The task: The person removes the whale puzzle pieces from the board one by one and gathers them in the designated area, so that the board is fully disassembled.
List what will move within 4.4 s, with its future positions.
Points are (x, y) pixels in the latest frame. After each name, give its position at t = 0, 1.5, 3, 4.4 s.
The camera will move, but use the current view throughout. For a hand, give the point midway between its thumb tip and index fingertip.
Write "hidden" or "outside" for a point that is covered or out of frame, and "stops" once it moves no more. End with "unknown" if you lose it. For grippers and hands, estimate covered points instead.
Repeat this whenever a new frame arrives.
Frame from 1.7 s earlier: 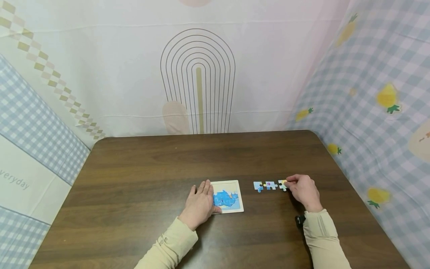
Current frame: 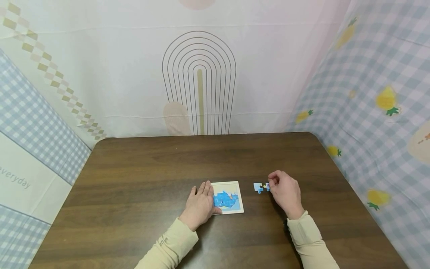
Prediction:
right hand: (271, 179) (223, 193) (218, 196) (219, 196)

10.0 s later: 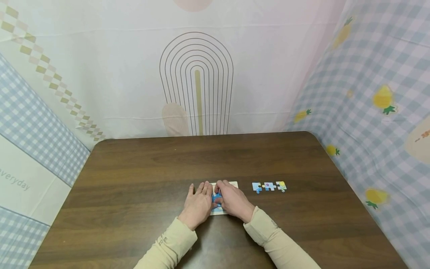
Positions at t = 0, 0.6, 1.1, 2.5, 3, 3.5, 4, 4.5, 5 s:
blue whale-head edge puzzle piece: (216, 197) (216, 196) (217, 196) (217, 196) (239, 190) (258, 195) (257, 204) stops
right hand: (218, 196) (219, 196) (220, 196) (219, 196) (240, 190) (262, 195) (259, 202) stops

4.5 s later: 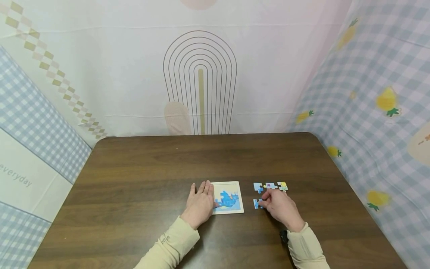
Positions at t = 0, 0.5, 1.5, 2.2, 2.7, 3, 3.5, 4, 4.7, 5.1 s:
right hand: (262, 203) (263, 204) (263, 203) (263, 203) (265, 203) (265, 203) (252, 199) (235, 198) (225, 197) (227, 197)

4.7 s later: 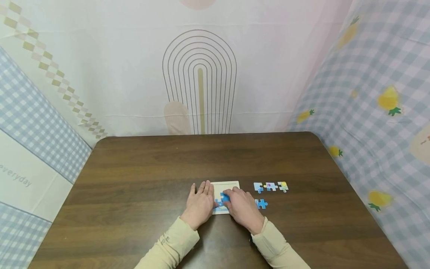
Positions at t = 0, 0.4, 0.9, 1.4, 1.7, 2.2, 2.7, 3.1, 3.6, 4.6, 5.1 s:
blue whale-body puzzle piece with tabs: (225, 197) (225, 197) (225, 197) (225, 197) (225, 197) (225, 197) (225, 195) (224, 195) (224, 194) (262, 196) (272, 202)
right hand: (225, 198) (226, 197) (224, 196) (225, 195) (225, 195) (225, 195) (225, 194) (224, 195) (225, 193) (264, 197) (275, 202)

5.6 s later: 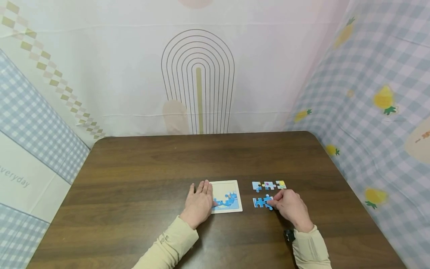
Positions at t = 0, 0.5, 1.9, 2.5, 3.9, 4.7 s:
right hand: (272, 203) (276, 198) (279, 201) (276, 200) (242, 193) (232, 193)

